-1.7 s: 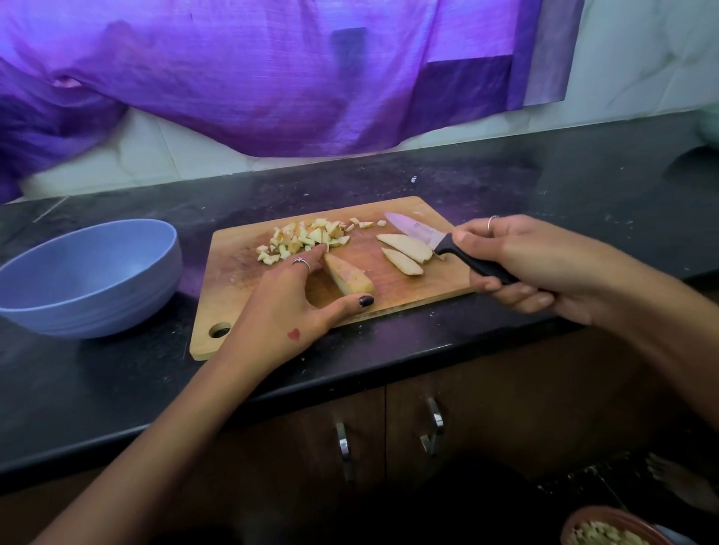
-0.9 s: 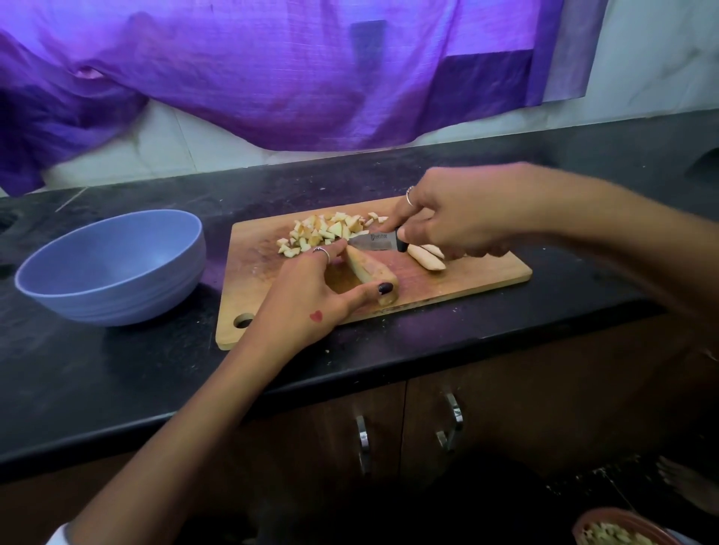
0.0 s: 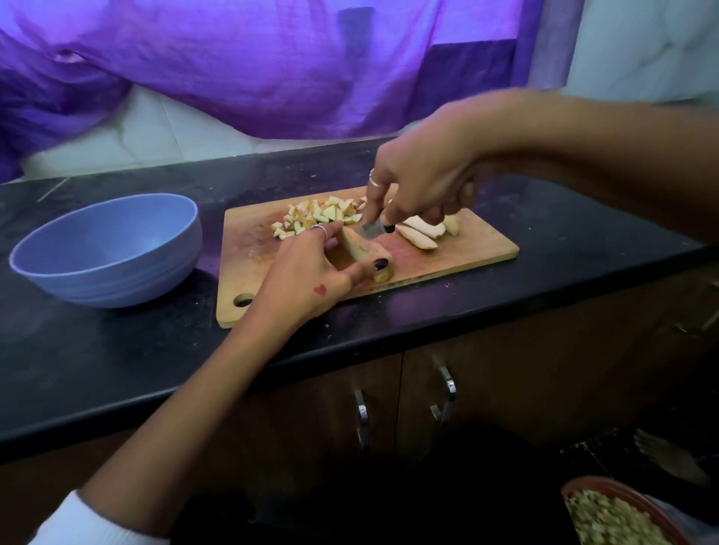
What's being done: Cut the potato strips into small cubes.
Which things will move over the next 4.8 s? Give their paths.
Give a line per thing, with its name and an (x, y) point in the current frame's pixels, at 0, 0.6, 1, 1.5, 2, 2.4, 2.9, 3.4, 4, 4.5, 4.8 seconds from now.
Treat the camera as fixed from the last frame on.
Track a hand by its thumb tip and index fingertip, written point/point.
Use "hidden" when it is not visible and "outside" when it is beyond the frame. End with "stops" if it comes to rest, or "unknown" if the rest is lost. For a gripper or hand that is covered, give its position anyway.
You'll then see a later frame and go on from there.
black-handled paring knife: (386, 225) (389, 233) (404, 229) (417, 239) (422, 247) (412, 222) (417, 253) (422, 263) (421, 247) (433, 235) (437, 230)
pale potato slice: hidden hidden hidden hidden hidden hidden hidden hidden (390, 234) (409, 220) (406, 226)
left hand: (381, 258)/(341, 210) (389, 258)/(345, 209) (391, 256)/(347, 209) (398, 258)/(355, 213) (394, 258)/(351, 216) (395, 251)/(352, 199) (390, 252)/(347, 202) (390, 250)/(342, 204) (392, 249)/(346, 201) (405, 257)/(351, 206) (399, 258)/(363, 229)
right hand: (383, 208)/(374, 216) (382, 217)/(374, 225) (400, 212)/(382, 222) (416, 230)/(391, 237) (423, 245)/(432, 250) (414, 198)/(434, 201) (422, 242)/(425, 254) (419, 258)/(449, 273) (416, 239)/(422, 237) (430, 233)/(439, 246) (434, 227)/(457, 248)

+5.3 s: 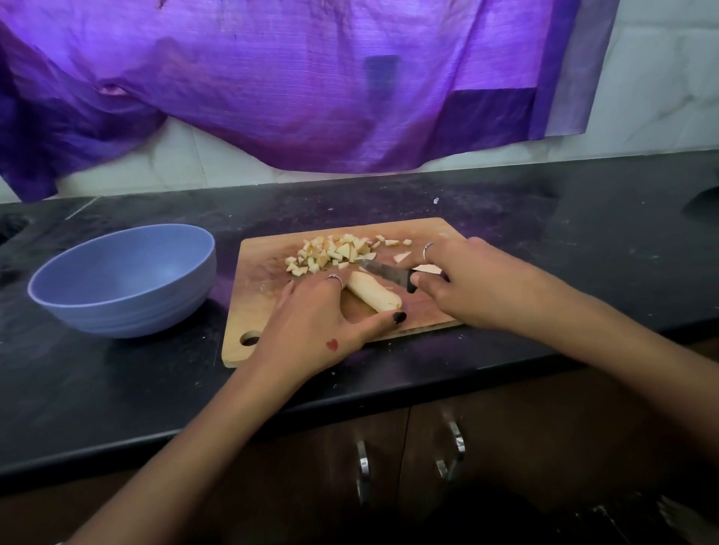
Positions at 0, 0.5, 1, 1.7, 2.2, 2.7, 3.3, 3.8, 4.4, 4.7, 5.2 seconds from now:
black-handled paring knife: (411, 279) (401, 275) (397, 272) (414, 283) (427, 305) (405, 304) (417, 316) (426, 288) (391, 276) (383, 268) (407, 280)
pale potato strip: hidden hidden hidden hidden hidden hidden (392, 291) (389, 269) (391, 274) stops
left hand: (404, 310)/(363, 269) (403, 308)/(360, 275) (404, 310)/(360, 273) (404, 306)/(359, 277) (405, 310)/(358, 270) (402, 307)/(354, 267) (397, 304)/(353, 261) (399, 304)/(350, 258) (399, 306)/(336, 260) (399, 303)/(336, 260) (400, 307)/(343, 276)
right hand: (413, 267)/(395, 276) (399, 254)/(382, 252) (392, 250)/(381, 255) (411, 267)/(416, 274) (426, 300)/(415, 297) (413, 301)/(404, 298) (453, 332)/(398, 280) (428, 283)/(410, 272) (387, 263)/(363, 259) (379, 254)/(363, 259) (400, 264)/(383, 271)

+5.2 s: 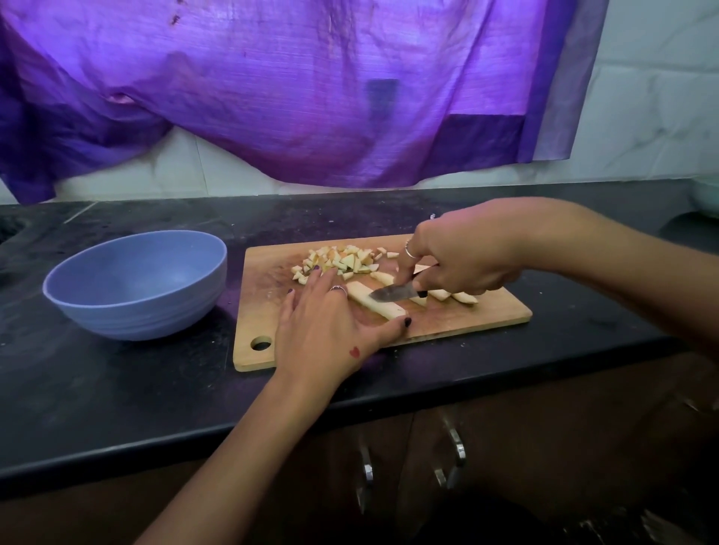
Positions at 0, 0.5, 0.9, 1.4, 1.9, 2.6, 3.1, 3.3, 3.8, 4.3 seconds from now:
black-handled paring knife: (415, 289) (433, 304) (454, 306) (459, 334) (488, 316) (465, 304) (412, 312) (389, 312) (418, 307) (404, 303)
long potato wedge: (375, 300) (381, 305) (388, 305) (390, 303) (381, 309) (360, 319) (317, 309) (303, 314) (330, 308) (330, 308)
pale potato strip: hidden hidden hidden hidden (392, 303) (374, 304) (368, 298) (360, 296) (403, 278) (403, 278)
left hand: (406, 315)/(349, 285) (410, 314)/(374, 269) (404, 311)/(373, 266) (403, 316)/(374, 272) (360, 308)/(365, 299) (338, 315)/(345, 309) (287, 313)/(282, 319) (269, 329)/(271, 323) (328, 313)/(325, 287) (318, 317)/(312, 308)
right hand: (409, 274)/(392, 281) (426, 292)/(399, 290) (447, 299)/(419, 297) (473, 344)/(429, 312) (490, 322)/(452, 295) (466, 307)/(428, 290) (407, 304)/(372, 290) (386, 306)/(354, 282) (419, 305)/(395, 280) (405, 295)/(384, 279)

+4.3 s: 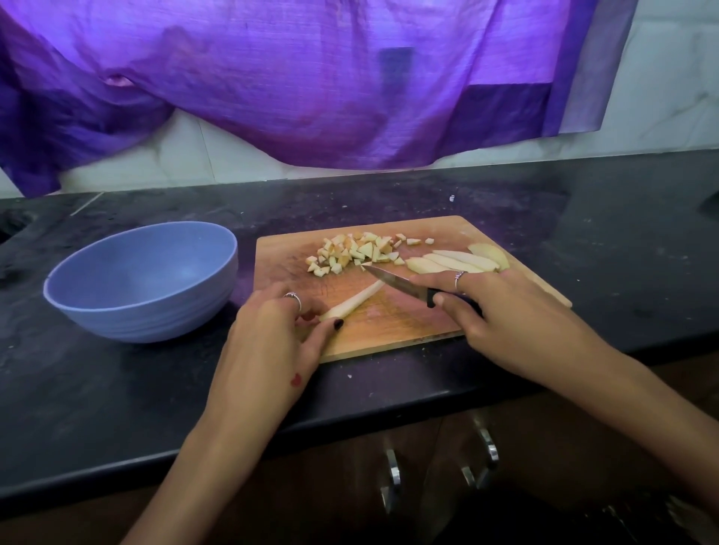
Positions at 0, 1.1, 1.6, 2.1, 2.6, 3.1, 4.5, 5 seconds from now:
black-handled paring knife: (431, 297) (440, 286) (415, 288) (410, 304) (407, 299) (422, 290) (392, 306) (392, 311)
left hand: (337, 314)/(330, 303) (340, 313)/(328, 313) (341, 313)/(327, 313) (340, 312)/(326, 318) (342, 314)/(330, 318) (344, 315)/(332, 318) (338, 313)/(326, 317) (342, 316)/(328, 313)
right hand: (433, 287)/(408, 270) (440, 284)/(413, 258) (412, 275)/(396, 276) (409, 301)/(383, 286) (407, 297)/(381, 273) (418, 292)/(393, 266) (388, 300)/(360, 279) (397, 315)/(391, 290)

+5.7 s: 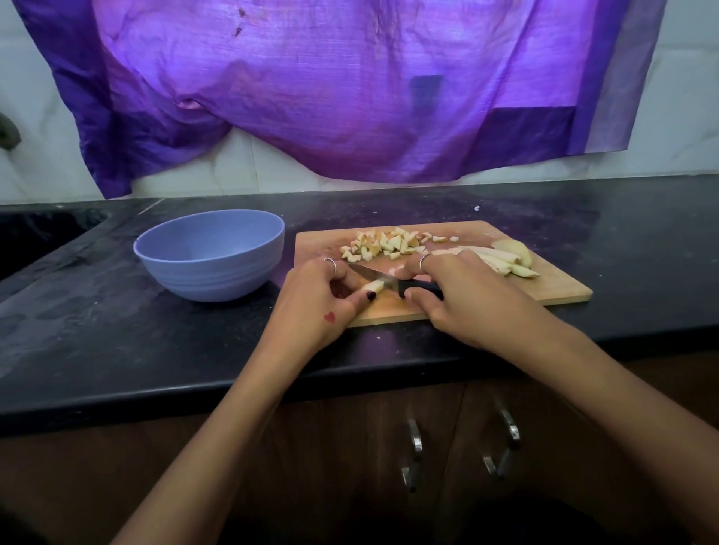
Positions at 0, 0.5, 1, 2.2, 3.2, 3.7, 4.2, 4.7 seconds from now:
black-handled paring knife: (402, 287) (409, 288) (391, 285) (400, 296) (414, 295) (395, 293) (393, 298) (398, 292)
left hand: (376, 286)/(365, 296) (376, 286)/(357, 301) (376, 286)/(366, 292) (370, 289)/(361, 296) (370, 289)/(361, 300) (361, 287)/(364, 285) (359, 285)/(357, 289) (367, 288)/(360, 295)
right hand: (399, 285)/(387, 267) (413, 288)/(403, 273) (392, 287)/(382, 274) (406, 307)/(388, 286) (413, 299)/(401, 284) (395, 294)/(393, 289) (393, 304)/(367, 270) (397, 296)/(396, 287)

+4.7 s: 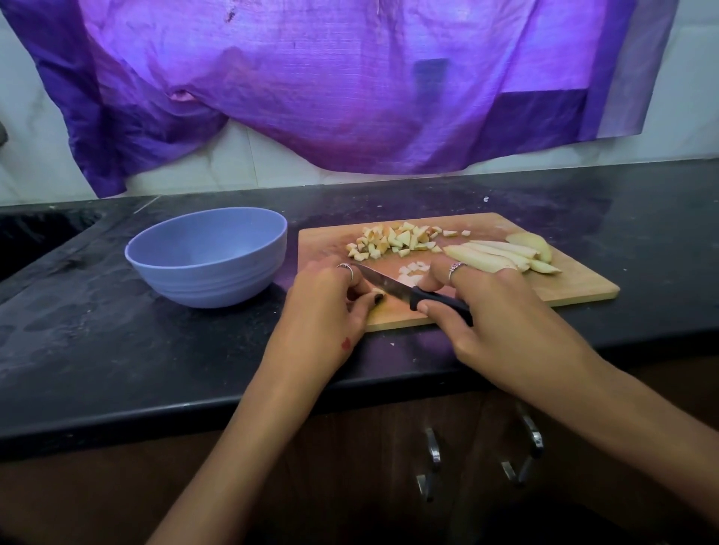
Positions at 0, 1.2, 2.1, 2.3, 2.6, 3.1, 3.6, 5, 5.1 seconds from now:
black-handled paring knife: (413, 296) (415, 302) (435, 248) (475, 267) (449, 262) (474, 263) (506, 225) (522, 212) (521, 213)
left hand: (378, 289)/(370, 297) (375, 283)/(377, 283) (390, 268)/(374, 276) (380, 254)/(376, 254) (344, 244)/(358, 219) (345, 244)/(355, 217) (434, 252)/(435, 238) (483, 222)/(471, 232) (477, 227)/(473, 231)
right hand: (413, 300)/(410, 290) (412, 300)/(408, 292) (440, 248)/(437, 231) (487, 273)/(481, 258) (465, 262)/(456, 263) (484, 257)/(471, 251) (520, 226)/(513, 219) (539, 215)/(531, 207) (539, 217)/(531, 208)

